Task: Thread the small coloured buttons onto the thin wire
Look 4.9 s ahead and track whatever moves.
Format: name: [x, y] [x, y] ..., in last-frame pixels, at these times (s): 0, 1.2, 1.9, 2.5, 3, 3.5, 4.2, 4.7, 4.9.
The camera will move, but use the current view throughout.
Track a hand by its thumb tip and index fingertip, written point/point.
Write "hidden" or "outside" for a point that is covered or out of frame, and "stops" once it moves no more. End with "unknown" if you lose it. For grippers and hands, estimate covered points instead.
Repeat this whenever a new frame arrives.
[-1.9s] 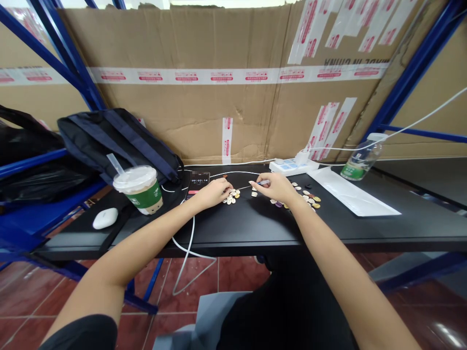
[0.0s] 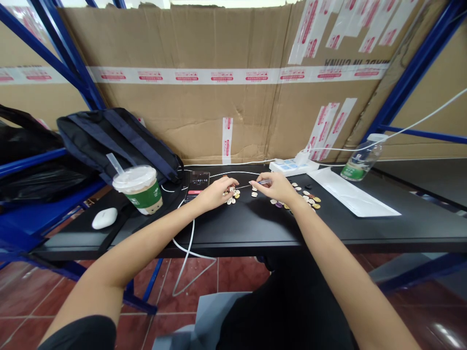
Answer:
thin wire with blue end: [247, 187] [247, 188] [247, 187] [248, 184] [255, 180] [257, 180] [255, 183] [252, 193] [252, 194]
small off-white button: hidden hidden [235, 189] [251, 182] [252, 182] [251, 183] [246, 189] [242, 202] [242, 203]
left hand: [235, 192]/[239, 187] [235, 192]/[237, 188] [234, 192]/[237, 190] [228, 190]/[234, 190] [230, 191]/[237, 194] [233, 193]/[237, 195] [235, 194]/[237, 196] [240, 203]/[242, 200] [241, 206]/[243, 204]
right hand: [251, 183]/[258, 189] [251, 184]/[258, 190] [251, 184]/[259, 191] [254, 181]/[261, 188] [259, 178]/[261, 177] [265, 178]/[266, 176] [263, 182]/[263, 181] [259, 188]/[259, 188] [259, 189]/[259, 189]

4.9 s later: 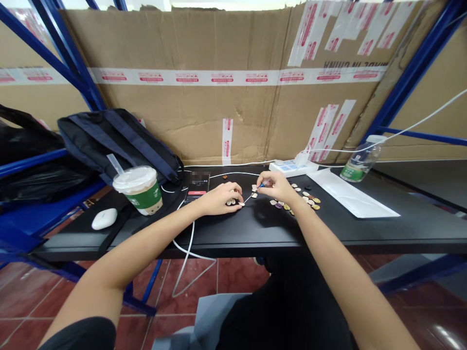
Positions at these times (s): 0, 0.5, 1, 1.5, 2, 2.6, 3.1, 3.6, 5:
thin wire with blue end: [252, 194] [250, 193] [248, 186] stops
small off-white button: [242, 204] [240, 202] [233, 190] hidden hidden hidden hidden hidden hidden
left hand: [241, 207]/[243, 205] [240, 204]/[242, 204] [235, 194]/[234, 194] stops
right hand: [259, 190]/[259, 190] [257, 188]/[259, 188] [256, 185]/[256, 185] [255, 180]/[256, 183] [257, 187]/[255, 187] [257, 187]/[257, 189] [255, 187]/[255, 189] stops

